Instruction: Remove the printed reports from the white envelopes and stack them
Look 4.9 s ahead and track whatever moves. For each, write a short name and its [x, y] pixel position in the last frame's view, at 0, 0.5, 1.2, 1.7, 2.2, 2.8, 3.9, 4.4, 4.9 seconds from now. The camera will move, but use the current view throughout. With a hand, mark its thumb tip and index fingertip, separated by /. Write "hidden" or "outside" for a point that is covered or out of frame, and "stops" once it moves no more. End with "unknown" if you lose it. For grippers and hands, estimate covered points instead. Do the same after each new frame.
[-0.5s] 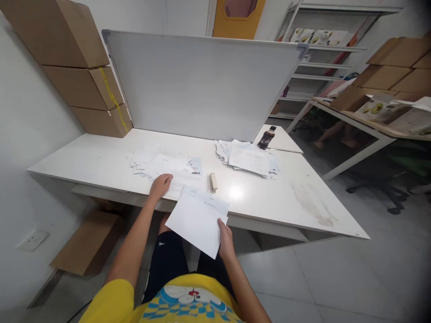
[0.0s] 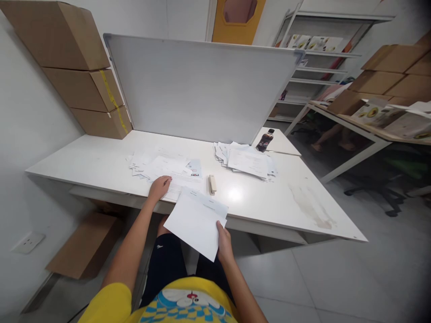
white paper sheets: [197, 222] [196, 229] [223, 202] [223, 220] [237, 211] [244, 204] [231, 219] [249, 161] [249, 162]
left hand: [170, 180]/[173, 180] [182, 197]/[186, 197] [202, 196]/[198, 185] [197, 213]/[197, 214] [217, 219]/[215, 221] [219, 213]/[219, 214] [215, 225]/[218, 229] [176, 237]/[178, 236] [179, 203]/[175, 189]
right hand: [218, 223]/[213, 223] [220, 222]/[214, 224] [236, 209]/[236, 208] [245, 231]/[242, 228] unknown

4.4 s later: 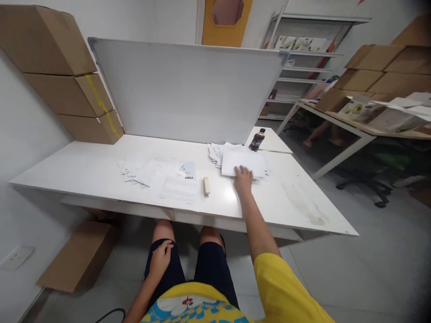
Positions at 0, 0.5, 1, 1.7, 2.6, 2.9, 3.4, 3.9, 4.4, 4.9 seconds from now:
printed report sheets: [179, 190] [180, 197] [178, 204] [189, 213] [202, 213] [211, 192] [211, 186] [213, 197] [221, 212] [227, 203]
left hand: [173, 245]/[175, 243] [174, 209]/[170, 195] [167, 219]/[172, 205] [156, 226]/[158, 219] [183, 223]/[182, 216] [188, 203]/[188, 195] [188, 197]/[190, 194] [188, 196]/[186, 184] [210, 192]/[213, 184] [211, 191]/[215, 187]
right hand: [241, 174]/[238, 166] [237, 191]/[241, 183] [206, 223]/[196, 223] [210, 224]/[209, 221] [221, 225]/[221, 222] [227, 204]/[227, 203] [228, 198]/[227, 197] [233, 209]/[231, 205] [242, 225]/[239, 222] [247, 220]/[245, 219]

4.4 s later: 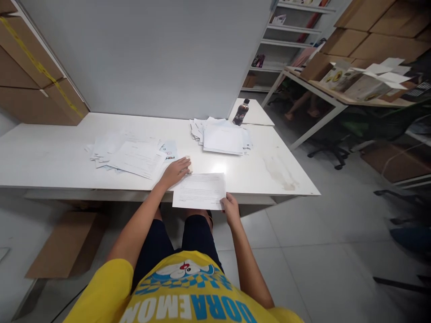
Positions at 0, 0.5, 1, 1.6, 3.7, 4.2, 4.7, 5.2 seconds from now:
printed report sheets: [199, 191] [205, 182] [205, 180] [225, 135] stops
white report sheets with blank back: hidden hidden hidden [133, 157] [133, 201] [132, 197] [142, 196] [162, 195]
left hand: [190, 171]/[193, 164] [191, 171]/[195, 166] [189, 171]/[192, 165] [187, 170]/[189, 158] [122, 206]/[117, 198] unknown
right hand: [222, 200]/[219, 197] [226, 194]/[225, 194] [230, 190]/[227, 189] [235, 153]/[246, 151] [167, 189]/[166, 193] [163, 193]/[157, 194] [203, 211]/[199, 205] [150, 218]/[148, 214]

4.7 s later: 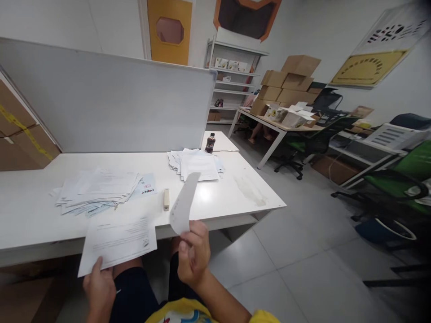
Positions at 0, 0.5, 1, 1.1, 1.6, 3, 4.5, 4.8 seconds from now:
white report sheets with blank back: [119, 240] [143, 236] [146, 234] [149, 232] [173, 231] [181, 223] [180, 211] [181, 212]
left hand: [104, 256]/[100, 255] [124, 262]/[132, 255] [137, 251]/[136, 236] [138, 248]/[137, 233] [154, 241]/[152, 235] [163, 209]/[164, 199] [166, 210]/[169, 198] [164, 209]/[169, 199]
right hand: [182, 246]/[177, 240] [128, 267]/[126, 262] [159, 261]/[150, 249] [183, 239]/[181, 228] [191, 234]/[188, 232] [205, 223]/[202, 219] [200, 210]/[197, 207] [200, 211]/[197, 207]

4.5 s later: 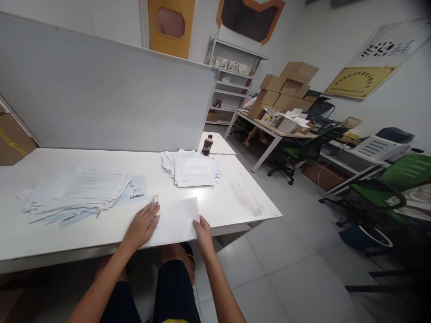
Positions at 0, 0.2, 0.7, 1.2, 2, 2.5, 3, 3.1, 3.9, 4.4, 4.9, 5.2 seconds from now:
white report sheets with blank back: [172, 222] [173, 222] [174, 222] [174, 222] [176, 220] [210, 163] [186, 161] stops
printed report sheets: hidden hidden hidden hidden [95, 187] [95, 187] [95, 187] [95, 187] [100, 194] [151, 232] [158, 241] [153, 237]
left hand: [156, 220]/[161, 206] [155, 219]/[161, 207] [151, 221]/[162, 209] [152, 223]/[161, 206] [160, 225]/[163, 208] [161, 227]/[163, 208] [157, 226]/[162, 209] [158, 227]/[163, 209] [111, 203]/[110, 207] [150, 261]/[153, 256] [154, 270]/[166, 258] [152, 273]/[167, 256]
right hand: [194, 222]/[191, 217] [194, 222]/[191, 217] [193, 221]/[190, 217] [193, 220]/[190, 217] [201, 218]/[199, 215] [224, 159]/[224, 158] [197, 166]/[197, 164] [186, 190]/[185, 184] [173, 223]/[176, 209] [170, 244]/[164, 237] [178, 252]/[176, 244] [186, 246]/[180, 240]

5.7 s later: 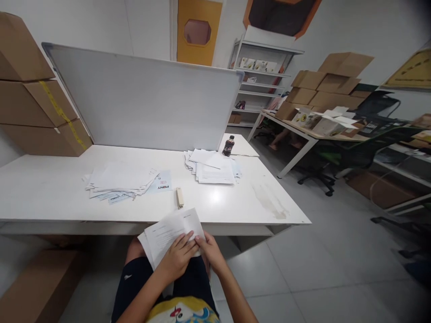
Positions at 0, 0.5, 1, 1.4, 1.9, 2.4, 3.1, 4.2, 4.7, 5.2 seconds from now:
printed report sheets: [171, 236] [182, 229] [191, 217] [189, 212] [192, 201] [192, 203] [192, 213] [201, 218] stops
left hand: [186, 254]/[203, 245] [159, 228]/[146, 213] [169, 215]/[164, 202] [166, 205]/[167, 208] [171, 208]/[174, 205] [172, 210]/[176, 209] [172, 211]/[172, 213] [184, 212]/[187, 199] stops
right hand: [195, 237]/[191, 232] [206, 232]/[200, 232] [211, 213]/[206, 213] [216, 219]/[212, 211] [205, 212]/[204, 208] [205, 214]/[204, 208] [210, 212]/[207, 210] [225, 220]/[223, 221] [221, 225]/[219, 222] [222, 205]/[225, 197]

